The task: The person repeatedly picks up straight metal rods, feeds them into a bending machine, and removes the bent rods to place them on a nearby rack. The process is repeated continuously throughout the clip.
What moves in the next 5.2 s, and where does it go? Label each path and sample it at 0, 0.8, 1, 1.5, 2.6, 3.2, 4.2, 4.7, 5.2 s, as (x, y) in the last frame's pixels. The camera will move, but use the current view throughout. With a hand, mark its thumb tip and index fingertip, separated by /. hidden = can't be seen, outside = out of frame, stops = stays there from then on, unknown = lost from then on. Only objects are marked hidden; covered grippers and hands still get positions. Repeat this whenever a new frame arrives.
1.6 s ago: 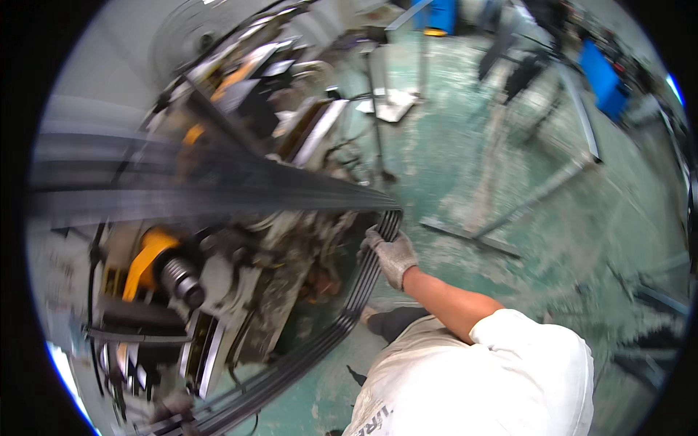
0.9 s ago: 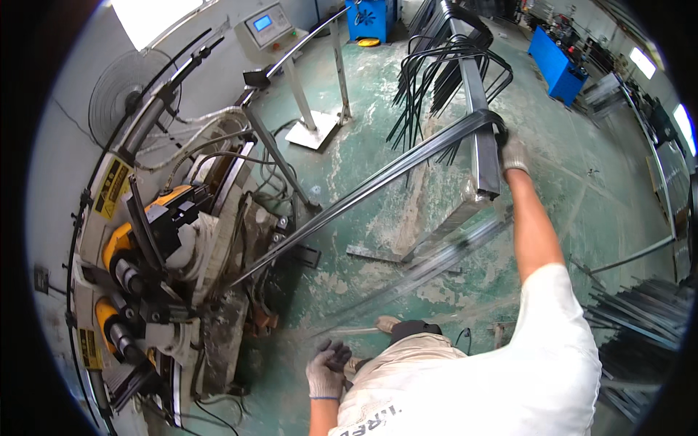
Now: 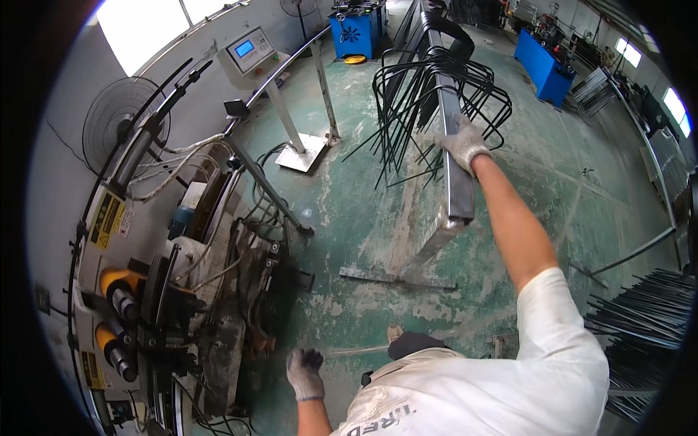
bundle of bent black metal rods: (445, 87) (445, 87) (445, 82) (455, 89) (426, 66) hidden hidden hidden hidden
left hand: (296, 351)/(301, 348) (359, 87)/(366, 95) (393, 73)/(401, 77) (441, 59)/(437, 59) (290, 266)/(290, 267) (310, 417)/(312, 413) unknown
right hand: (436, 136)/(457, 116) (444, 154)/(459, 124) (444, 153)/(458, 124) (443, 131)/(458, 109) (438, 63)/(443, 52) (364, 171)/(358, 159) outside outside outside

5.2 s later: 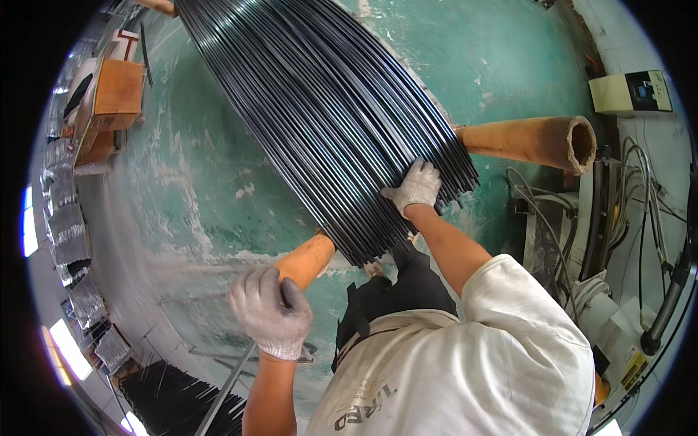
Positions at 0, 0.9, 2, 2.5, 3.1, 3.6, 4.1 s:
bundle of black metal rods: (354, 104) (341, 103) (408, 274) (507, 376) (563, 393) (567, 387) (567, 382)
left hand: (283, 282)/(276, 272) (281, 279)/(274, 272) (406, 224)/(415, 235) (545, 323)/(550, 323) (621, 345)/(627, 338) (607, 322)/(605, 325) (625, 308)/(623, 313)
right hand: (388, 191)/(422, 162) (393, 198)/(403, 192) (457, 400)/(461, 405) (498, 412)/(501, 412) (533, 414)/(535, 412) (552, 417)/(557, 410) (553, 396)/(552, 392)

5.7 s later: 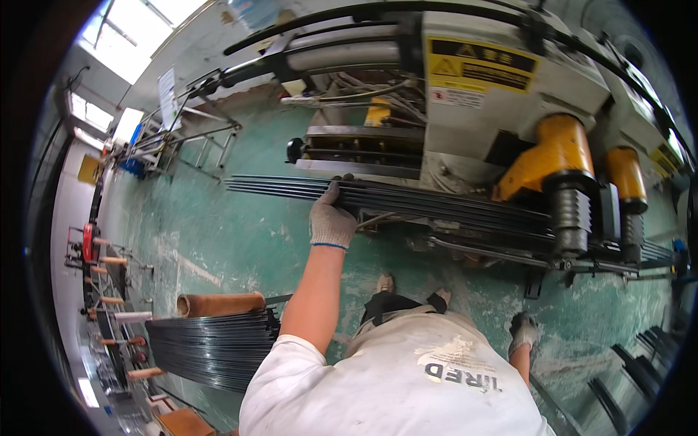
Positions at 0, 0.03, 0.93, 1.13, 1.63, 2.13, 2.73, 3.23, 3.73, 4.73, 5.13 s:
bundle of black metal rods: (491, 213) (492, 212) (478, 209) (474, 207) (485, 216) (534, 233) (534, 272) (534, 272) (563, 213) (572, 215) (572, 218)
left hand: (332, 182)/(341, 175) (323, 182)/(332, 175) (242, 181)/(240, 172) (237, 184)/(236, 174) (230, 186)/(239, 177) (225, 200)/(239, 190) (381, 231)/(377, 218) (385, 213)/(397, 217) (368, 184)/(389, 181) (546, 33)/(524, 3) (656, 109)/(652, 88)
right hand: (526, 309)/(523, 310) (524, 313)/(520, 314) (483, 317)/(480, 319) (481, 312)/(479, 315) (474, 317)/(473, 325) (472, 297)/(475, 304) (525, 289)/(527, 292) (535, 286)/(539, 282) (592, 248)/(588, 242) (609, 218)/(607, 209) (608, 216)/(607, 208)

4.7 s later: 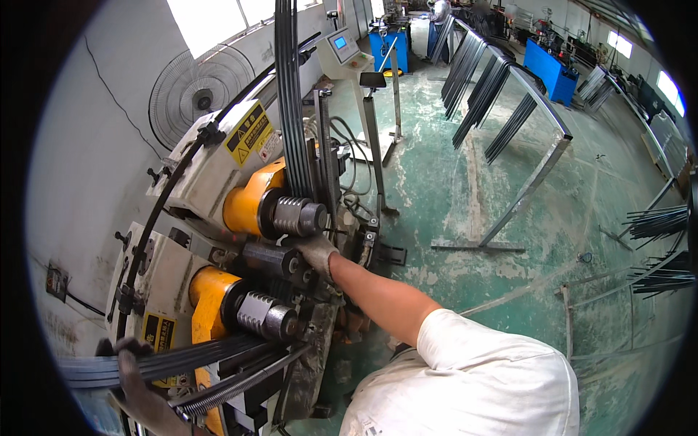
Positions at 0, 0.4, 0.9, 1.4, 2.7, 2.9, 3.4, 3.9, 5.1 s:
bundle of black metal rods: (292, 270) (295, 270) (296, 277) (296, 274) (295, 290) (293, 292) (293, 291) (371, 280) (528, 111)
left hand: (122, 351)/(109, 337) (141, 261)/(131, 252) (143, 268)/(133, 260) (137, 264)/(126, 257) (121, 313)/(119, 301) (119, 322)/(118, 315) (129, 331)/(124, 307) outside/(165, 415) (493, 294)/(481, 295)
right hand: (285, 242)/(282, 238) (286, 240)/(284, 234) (287, 247)/(284, 236) (288, 249)/(283, 236) (296, 248)/(295, 245) (296, 247)/(293, 245) (294, 247)/(293, 243) (363, 246)/(360, 247) (536, 88)/(533, 87)

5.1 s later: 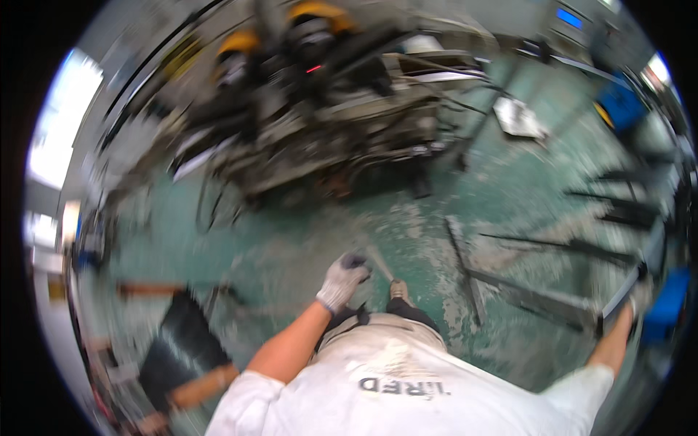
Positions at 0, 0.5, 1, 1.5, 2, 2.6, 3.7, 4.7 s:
bundle of black metal rods: (616, 258) (571, 234) stops
bundle of black metal rods: hidden hidden hidden hidden (169, 345) (172, 350) (172, 346) (183, 337)
left hand: (365, 270)/(364, 259) (216, 339)/(212, 334) (170, 403)/(174, 405) (165, 397)/(169, 400) (166, 397)/(168, 399) (166, 398)/(168, 400) (165, 398)/(167, 400) (170, 365)/(165, 363)
right hand: (645, 265)/(645, 262) (435, 295)/(445, 290) (222, 287)/(217, 271) (194, 337)/(181, 322) (194, 334)/(189, 324) (197, 333)/(195, 328) (198, 329)/(196, 321) (205, 312)/(209, 302)

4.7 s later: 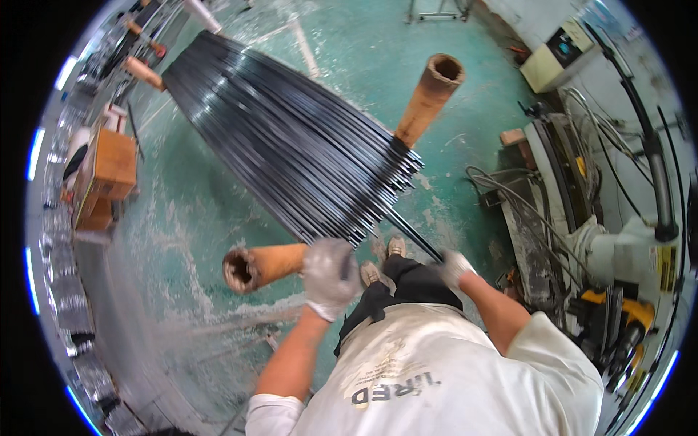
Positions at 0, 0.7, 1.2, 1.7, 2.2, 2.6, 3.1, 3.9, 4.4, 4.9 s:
bundle of black metal rods: (354, 191) (444, 302) (557, 346) (592, 341) (608, 326) (604, 327) (603, 325) (601, 325) (607, 316) (610, 286)
left hand: (350, 257)/(348, 245) (422, 250)/(427, 259) (586, 322)/(587, 315) (617, 226)/(614, 233) (610, 205)/(609, 212) (613, 212)/(611, 219) (607, 190)/(608, 198) (611, 216)/(612, 220) (611, 247)/(610, 249) (580, 118)/(584, 126)
right hand: (430, 265)/(439, 261) (500, 382)/(503, 382) (545, 379)/(551, 370) (581, 384)/(581, 380) (607, 362)/(608, 356) (601, 358)/(601, 354) (601, 359)/(600, 350) (576, 369)/(576, 364) (547, 374)/(545, 368) (534, 346)/(530, 344)

